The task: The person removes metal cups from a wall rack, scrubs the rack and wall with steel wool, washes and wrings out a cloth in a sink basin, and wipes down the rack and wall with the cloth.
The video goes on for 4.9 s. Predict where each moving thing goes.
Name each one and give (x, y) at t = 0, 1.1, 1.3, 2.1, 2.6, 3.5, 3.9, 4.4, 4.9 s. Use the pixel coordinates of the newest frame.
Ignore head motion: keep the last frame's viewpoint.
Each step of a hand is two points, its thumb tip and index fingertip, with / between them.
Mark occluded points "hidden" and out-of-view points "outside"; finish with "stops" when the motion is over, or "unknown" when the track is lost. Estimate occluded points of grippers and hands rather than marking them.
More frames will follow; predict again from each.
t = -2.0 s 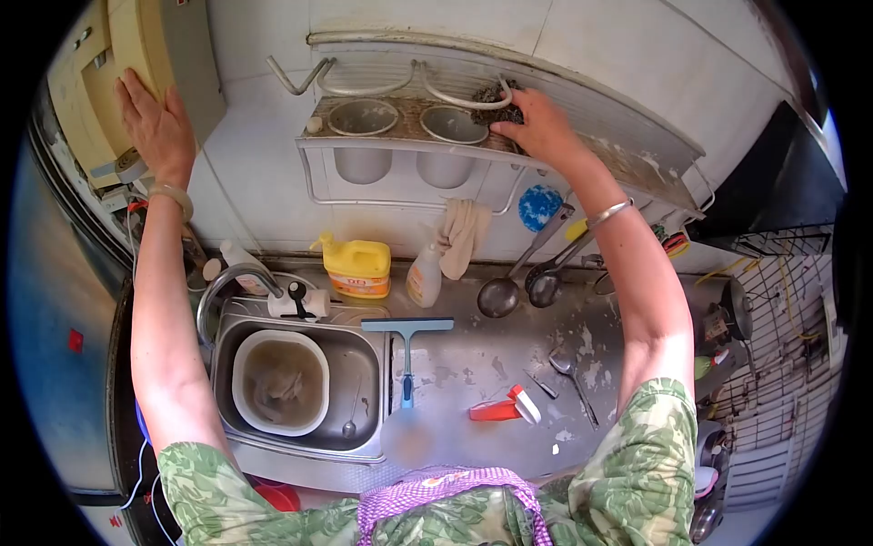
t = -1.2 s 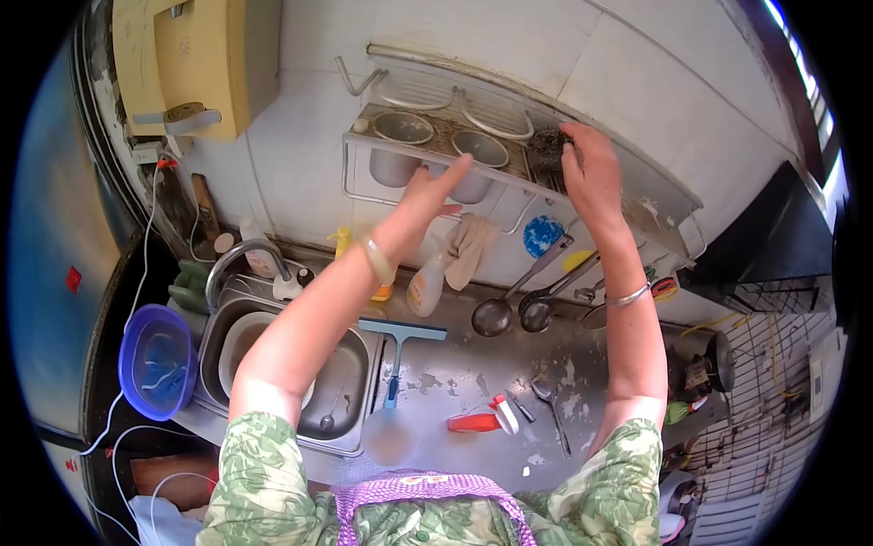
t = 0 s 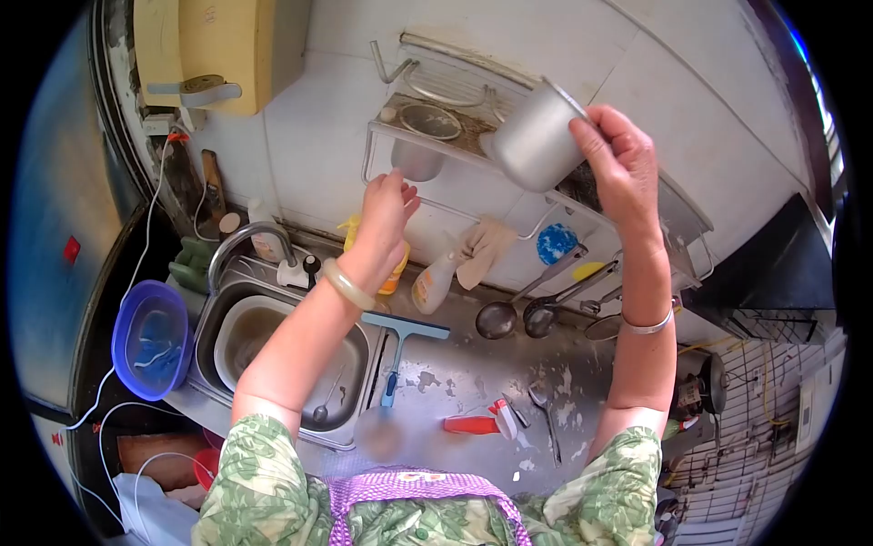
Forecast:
metal cup: (540, 135) (422, 408) (427, 394) (427, 394) (427, 394) hidden hidden hidden (420, 403)
metal cup: (423, 141) (434, 111) (435, 111) (502, 77) (482, 374) (428, 402) (430, 400) (431, 408) (426, 422)
left hand: (395, 171)/(400, 176) (411, 134)/(420, 133) (413, 140)/(424, 143) (403, 184)/(405, 170) (397, 357)/(391, 343) (399, 423)/(396, 402) (407, 419)/(404, 386) (405, 400)/(404, 388) (408, 423)/(408, 393)
right hand: (577, 123)/(578, 129) (434, 416)/(430, 406) (464, 325)/(457, 307) (524, 70)/(534, 73) (491, 393)/(498, 389) (426, 426)/(428, 425) (429, 424)/(428, 421) (431, 433)/(428, 428) (438, 438)/(455, 418)

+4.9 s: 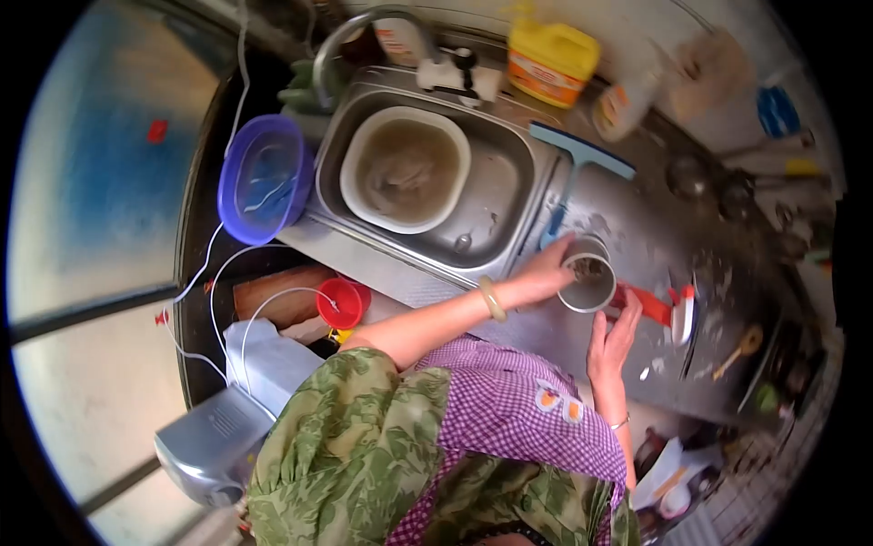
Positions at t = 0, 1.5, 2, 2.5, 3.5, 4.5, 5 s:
metal cup: (589, 254) (661, 493) (665, 515) (677, 515) (700, 506) (695, 485) (694, 485)
metal cup: (587, 280) (646, 474) (659, 500) (671, 504) (696, 499) (692, 480) (692, 478)
left hand: (567, 276)/(574, 237) (643, 492)/(662, 475) (659, 512)/(667, 502) (678, 514)/(683, 505) (702, 507)/(705, 501) (698, 486)/(700, 480) (699, 483)/(701, 479)
right hand: (600, 310)/(626, 287) (649, 499)/(659, 486) (661, 521)/(660, 512) (675, 517)/(671, 513) (698, 508)/(694, 505) (698, 491)/(693, 488) (697, 488)/(693, 484)

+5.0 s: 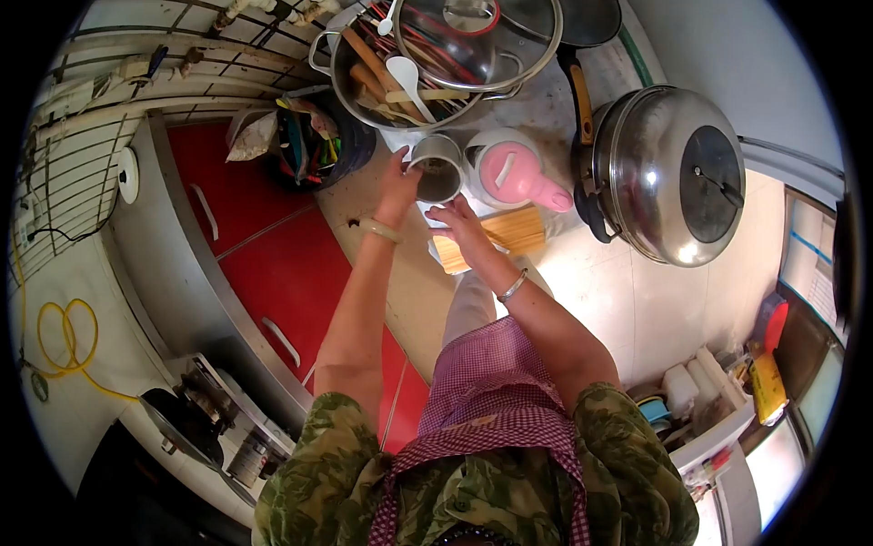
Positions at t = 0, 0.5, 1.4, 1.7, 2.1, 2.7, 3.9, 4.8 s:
metal cup: (436, 175) (425, 157) (549, 108) (557, 117) (557, 117) hidden hidden hidden
left hand: (419, 165)/(409, 145) (405, 157)/(411, 149) (536, 93)/(527, 93) (534, 97)/(523, 94) (429, 265)/(430, 265) (466, 470)/(473, 465) (490, 534)/(490, 530) (481, 541)/(491, 537)
right hand: (434, 209)/(440, 189) (469, 233)/(467, 220) (505, 266)/(500, 260) (523, 260)/(518, 252) (504, 286)/(500, 277) (399, 365)/(407, 363) outside outside

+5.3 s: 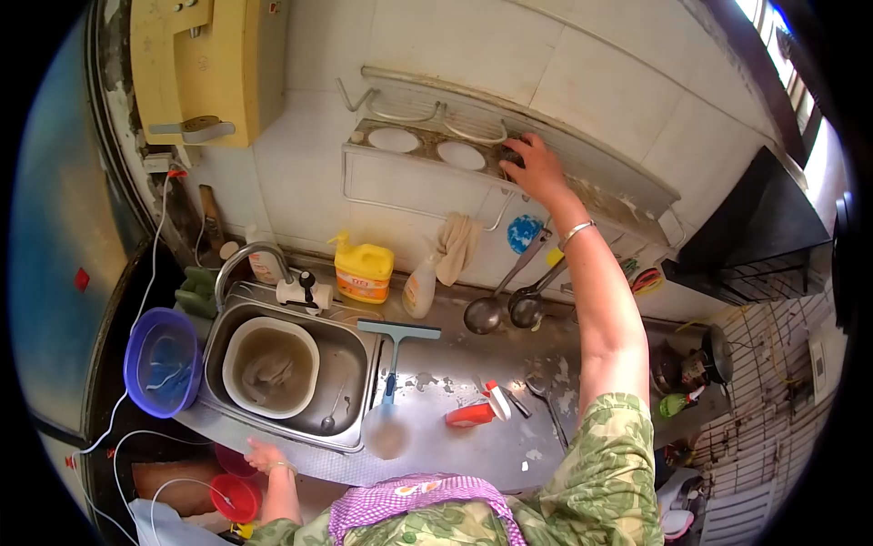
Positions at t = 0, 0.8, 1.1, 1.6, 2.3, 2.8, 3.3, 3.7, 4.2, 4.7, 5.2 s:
steel wool scrubber: (516, 158) (491, 150) (500, 164) (498, 163) (502, 169) (516, 173) (498, 167) (515, 170) (509, 166) (512, 157) (511, 156)
right hand: (505, 166)/(509, 142) (485, 156)/(480, 141) (497, 166)/(490, 155) (498, 164)/(493, 152) (501, 172)/(495, 164) (514, 175)/(507, 167) (501, 171)/(487, 164) (513, 168)/(504, 164) (513, 167)/(504, 161) (504, 161)/(501, 155) (506, 163)/(502, 155)

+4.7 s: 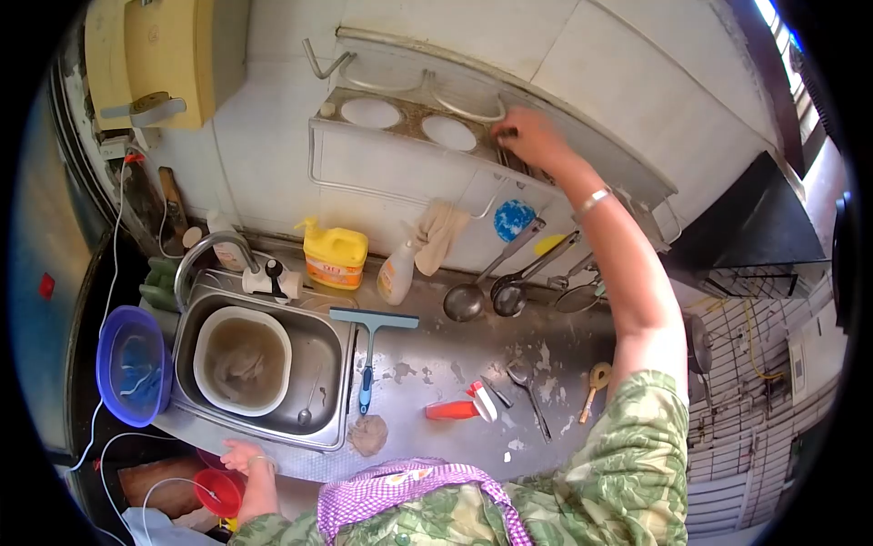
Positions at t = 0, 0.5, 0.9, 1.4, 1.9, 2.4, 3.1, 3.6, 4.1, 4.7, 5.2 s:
steel wool scrubber: (506, 136) (507, 136) (506, 133) (597, 97) (339, 31) (374, 30) (515, 79) (377, 33) (377, 35) (531, 130) (554, 133)
right hand: (498, 141)/(495, 134) (502, 144)/(497, 134) (502, 132)/(502, 125) (594, 103)/(598, 92) (350, 35)/(342, 27) (375, 45)/(366, 49) (527, 98)/(508, 91) (370, 57)/(367, 58) (368, 60)/(372, 63) (518, 127)/(528, 120) (543, 138)/(562, 135)

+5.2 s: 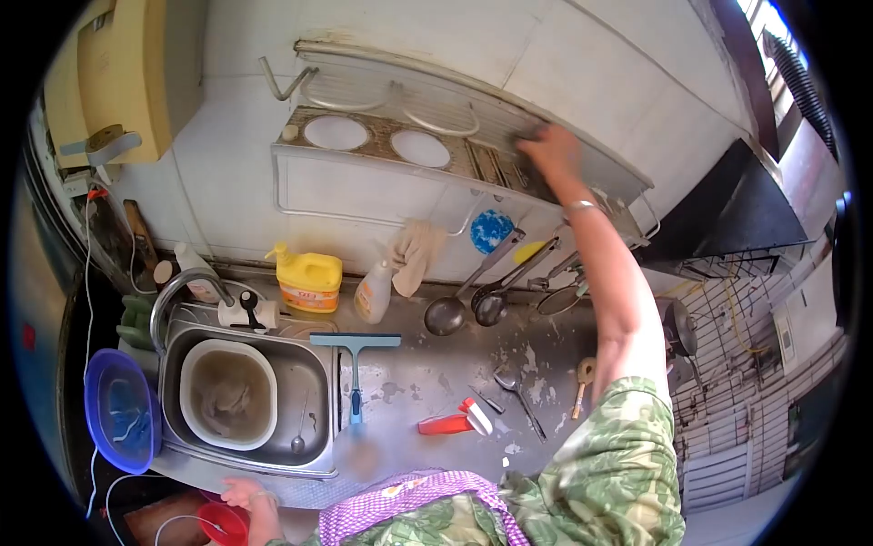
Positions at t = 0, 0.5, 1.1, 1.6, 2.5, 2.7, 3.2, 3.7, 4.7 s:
steel wool scrubber: (529, 139) (516, 135) (533, 113) (503, 111) (585, 144) (552, 119) (541, 121) (532, 86) (484, 112)
right hand: (518, 146)/(537, 141) (503, 132)/(524, 129) (527, 108)/(540, 101) (494, 105)/(503, 92) (575, 137)/(582, 132) (538, 115)/(544, 108) (528, 112)/(535, 107) (527, 87)/(538, 70) (485, 100)/(502, 107)

